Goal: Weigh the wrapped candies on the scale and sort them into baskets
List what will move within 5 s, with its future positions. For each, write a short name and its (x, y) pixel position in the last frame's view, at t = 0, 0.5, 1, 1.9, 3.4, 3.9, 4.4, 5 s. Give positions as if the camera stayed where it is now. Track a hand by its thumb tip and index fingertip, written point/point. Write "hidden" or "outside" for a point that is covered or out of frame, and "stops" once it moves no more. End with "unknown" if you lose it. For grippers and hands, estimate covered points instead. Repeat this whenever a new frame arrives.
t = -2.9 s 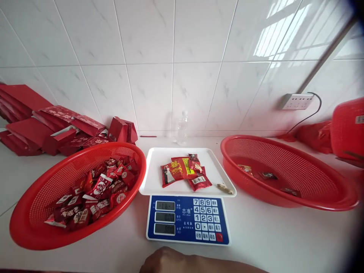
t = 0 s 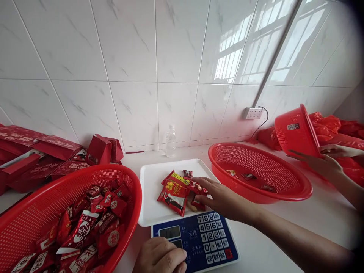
red snack packet with yellow characters: (173, 196) (168, 197) (170, 197) (183, 197) stops
small red sachet with white label: (198, 205) (193, 204) (198, 199) (207, 190) (207, 190) (207, 190) (207, 190) (198, 188)
small red wrapped candy: (197, 188) (194, 190) (194, 184) (194, 174) hidden hidden hidden (283, 198)
small beige wrapped candy: (192, 206) (188, 207) (192, 206) (201, 203) stops
right hand: (195, 196)/(189, 179) (193, 198)/(186, 182) (168, 205)/(164, 182) (194, 177)/(188, 169) (194, 186)/(189, 179) (212, 158)/(206, 157) unknown

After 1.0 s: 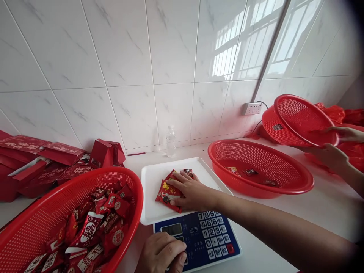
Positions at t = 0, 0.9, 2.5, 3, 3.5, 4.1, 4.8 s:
red snack packet with yellow characters: (168, 196) (179, 194) stops
small red sachet with white label: (197, 197) (206, 187) (206, 187) (206, 187) (206, 187) (197, 186) (260, 173)
small red wrapped candy: (195, 182) (194, 172) hidden hidden hidden (282, 191) (282, 191)
small dark wrapped candy: (188, 172) (188, 172) (188, 172) (188, 172) (188, 172) (188, 172) (168, 171)
small beige wrapped candy: (191, 203) (199, 200) stops
right hand: (169, 204)/(164, 182) (193, 175)/(187, 167) (194, 184)/(189, 177) (210, 156)/(205, 155) unknown

